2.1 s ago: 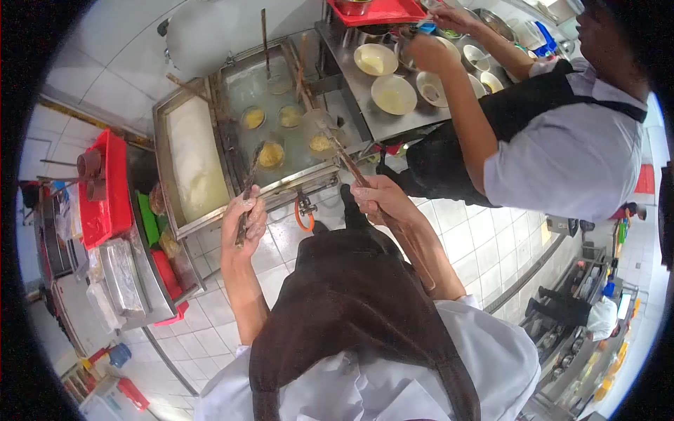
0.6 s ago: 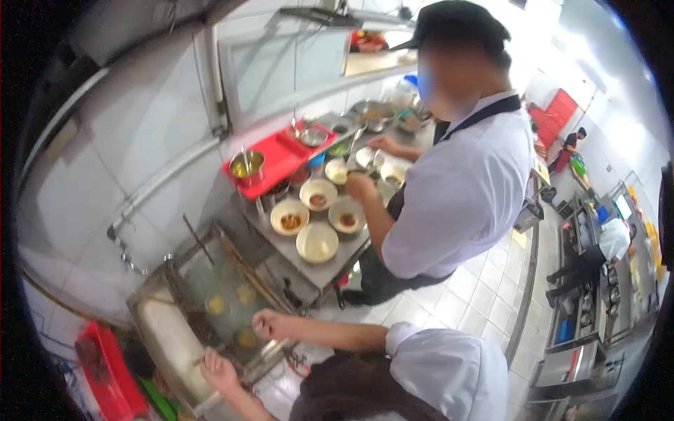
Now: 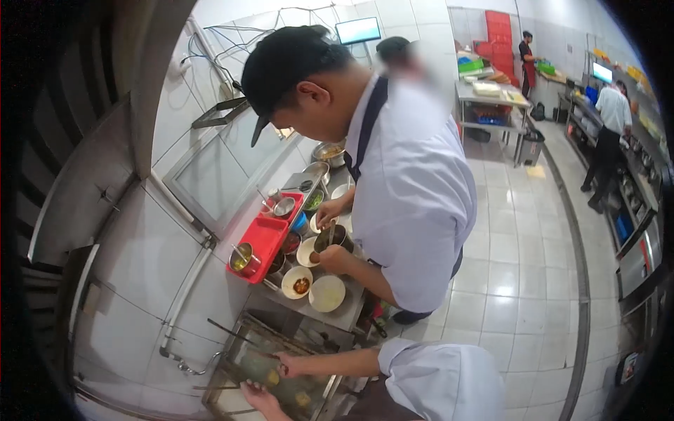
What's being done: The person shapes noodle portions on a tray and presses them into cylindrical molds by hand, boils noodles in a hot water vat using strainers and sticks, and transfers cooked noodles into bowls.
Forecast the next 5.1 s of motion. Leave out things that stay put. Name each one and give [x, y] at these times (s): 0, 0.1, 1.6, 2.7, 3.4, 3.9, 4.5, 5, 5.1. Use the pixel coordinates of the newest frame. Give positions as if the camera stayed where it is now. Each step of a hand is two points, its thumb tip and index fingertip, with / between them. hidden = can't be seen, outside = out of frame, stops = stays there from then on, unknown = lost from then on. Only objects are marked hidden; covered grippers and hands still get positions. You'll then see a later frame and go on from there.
noodle strainer with thick wooden handle: [280, 368] [277, 370] [305, 362] [305, 362] [304, 363] [303, 363] [301, 378] [296, 382] [296, 382]
thin metal stirring tongs: hidden hidden hidden hidden [318, 347] [323, 346] [288, 323] [296, 374] [294, 376]
left hand: [240, 386]/[248, 384] [241, 383]/[246, 382] [322, 417]/[326, 416] outside [267, 350]/[251, 343] [262, 348]/[260, 345] [245, 366]/[255, 373] [239, 379]/[249, 386] [240, 381]/[250, 387]
right hand: [272, 354]/[275, 363] [273, 352]/[275, 362] [369, 373]/[370, 375] [342, 348]/[343, 351] [330, 356]/[337, 349] [336, 357]/[339, 353] [289, 317]/[292, 316] [298, 371]/[300, 369] [295, 372]/[298, 370]

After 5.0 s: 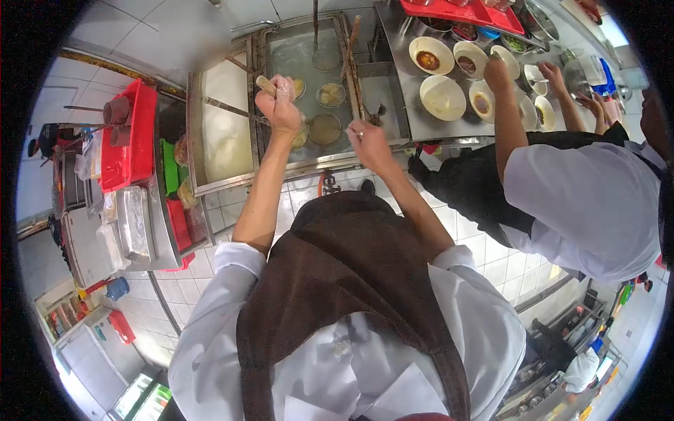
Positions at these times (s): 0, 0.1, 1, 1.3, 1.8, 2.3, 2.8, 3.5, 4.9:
noodle strainer with long brown handle: [295, 86] [295, 86] [295, 86] [295, 86] [295, 86] [295, 86] [295, 86] [277, 85] [280, 96]
thin metal stirring tongs: [342, 129] [339, 130] [342, 124] [341, 129] [365, 97] [347, 96] [344, 94] [299, 77] [308, 111]
left hand: [283, 78]/[284, 96] [283, 82]/[284, 99] [282, 98]/[286, 110] [281, 101]/[286, 116] [285, 20]/outside [354, 24]/[349, 34] [335, 34]/[334, 39] [225, 37]/[237, 54] [215, 124]/[234, 134]
right hand: [349, 130]/[352, 130] [347, 129]/[350, 130] [351, 119]/[353, 120] [349, 125]/[352, 127] [381, 97]/[382, 99] [351, 92]/[353, 90] [353, 86]/[356, 88] [302, 75]/[305, 74] [313, 97]/[317, 99]

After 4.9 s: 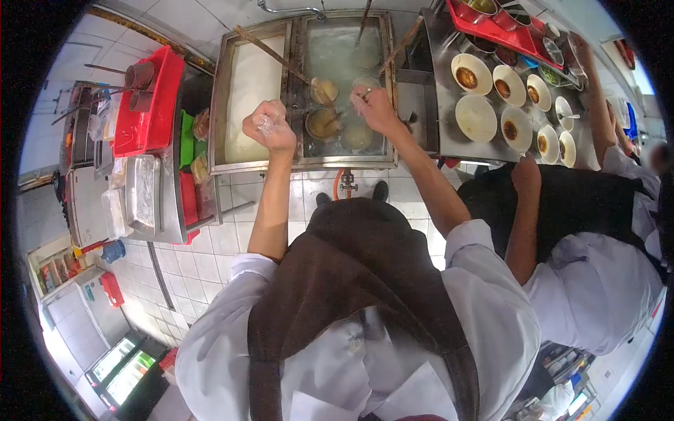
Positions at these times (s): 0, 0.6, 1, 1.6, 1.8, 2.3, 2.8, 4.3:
thin metal stirring tongs: [347, 111] [349, 110] [393, 123] [442, 142] [432, 137] [425, 132] [431, 135] hidden
left hand: [255, 112]/[272, 124] [264, 126]/[272, 133] [267, 103]/[282, 109] [253, 72]/[262, 81] [255, 68]/[267, 75] [266, 73]/[278, 83] [254, 87]/[269, 93] [285, 91]/[282, 75]
right hand: [354, 98]/[358, 100] [361, 103]/[362, 104] [401, 108]/[399, 115] [453, 167]/[448, 159] [452, 160]/[447, 155] [442, 159]/[442, 160] [441, 168]/[445, 169] [410, 138]/[409, 142]

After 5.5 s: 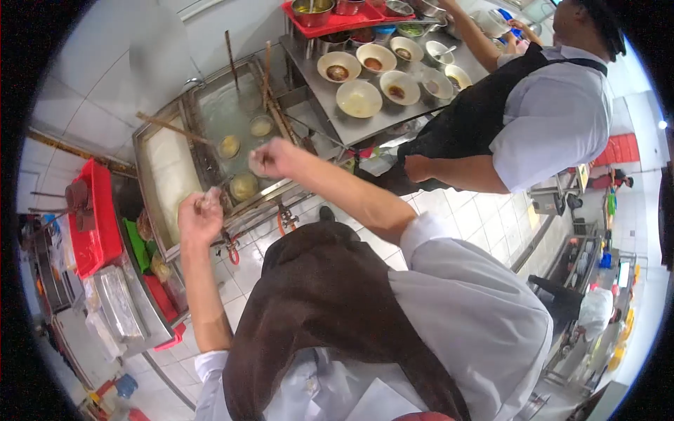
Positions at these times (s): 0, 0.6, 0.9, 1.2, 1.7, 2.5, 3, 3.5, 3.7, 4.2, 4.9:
noodle strainer with thick wooden handle: [263, 160] [283, 158] [286, 155] [285, 146] [280, 147] [279, 150] [280, 151] [278, 152] [278, 152] [273, 146] [268, 147]
noodle strainer with thin dark handle: [234, 191] [233, 178] [237, 174] [239, 167] [239, 166] [242, 166] [244, 167] [242, 168] [241, 169] [238, 164] [231, 167]
left hand: [202, 192]/[206, 191] [206, 207]/[212, 216] [208, 203]/[205, 211] [211, 213]/[205, 216] [215, 225]/[209, 220] [221, 229]/[215, 225] stops
right hand: [259, 149]/[253, 151] [282, 173]/[285, 177] [299, 184]/[305, 188] [302, 181]/[310, 186] [298, 185]/[312, 188] [297, 193]/[307, 193] [293, 193]/[303, 191] [290, 194]/[303, 191] [291, 192]/[302, 191] [291, 188]/[304, 187] [291, 187]/[295, 186]

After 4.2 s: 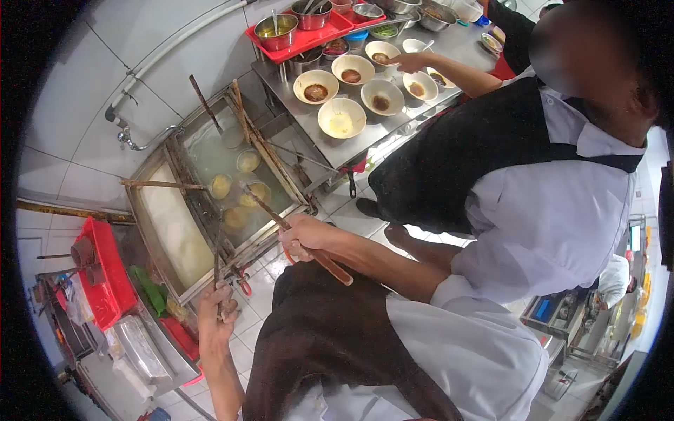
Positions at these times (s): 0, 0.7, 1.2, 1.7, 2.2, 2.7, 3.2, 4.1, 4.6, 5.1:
noodle strainer with thick wooden handle: [258, 200] [253, 203] [241, 201] [256, 190] [262, 193] [262, 195] [265, 197] [260, 199] stops
noodle strainer with thin dark handle: [227, 223] [221, 228] [211, 228] [222, 211] [228, 215] [227, 220] [228, 225] [223, 233] [219, 225] [229, 227]
right hand: [284, 239]/[296, 238] [283, 240]/[286, 237] [274, 238]/[276, 234] [284, 231]/[289, 227] [289, 234]/[295, 230] [288, 237]/[292, 234] [294, 235]/[303, 235] [291, 238]/[297, 235] stops

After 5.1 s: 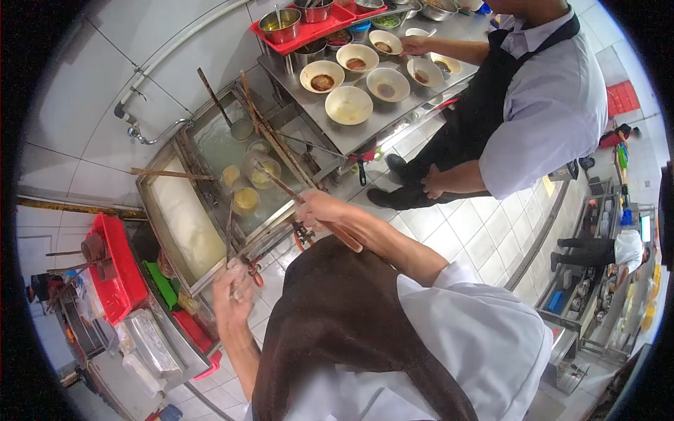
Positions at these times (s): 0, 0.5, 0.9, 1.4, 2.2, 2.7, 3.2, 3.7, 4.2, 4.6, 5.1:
noodle strainer with thick wooden handle: [268, 174] [264, 178] [254, 177] [269, 171] [259, 160] [254, 170] [256, 159] [328, 103] [378, 64] [402, 60] [459, 44]
noodle strainer with thin dark handle: [238, 204] [234, 211] [214, 212] [235, 201] [240, 194] [222, 208] [237, 203] [236, 203] [237, 203] [240, 196] [254, 171]
left hand: [240, 266]/[236, 266] [236, 261]/[232, 264] [238, 262]/[231, 262] [234, 259]/[230, 259] [237, 262]/[233, 260] [231, 264]/[228, 264] [230, 263]/[229, 260] [226, 259]/[223, 258] [226, 261]/[223, 261] [223, 256]/[222, 260] [229, 253]/[233, 246]
right hand: [297, 217]/[304, 215] [296, 208]/[298, 208] [296, 201]/[302, 199] [297, 206]/[304, 204] [290, 201]/[300, 200] [289, 201]/[298, 201] [310, 204]/[317, 205] [376, 164]/[382, 167] [400, 114]/[403, 118] [419, 107]/[420, 112] [444, 81]/[443, 84]

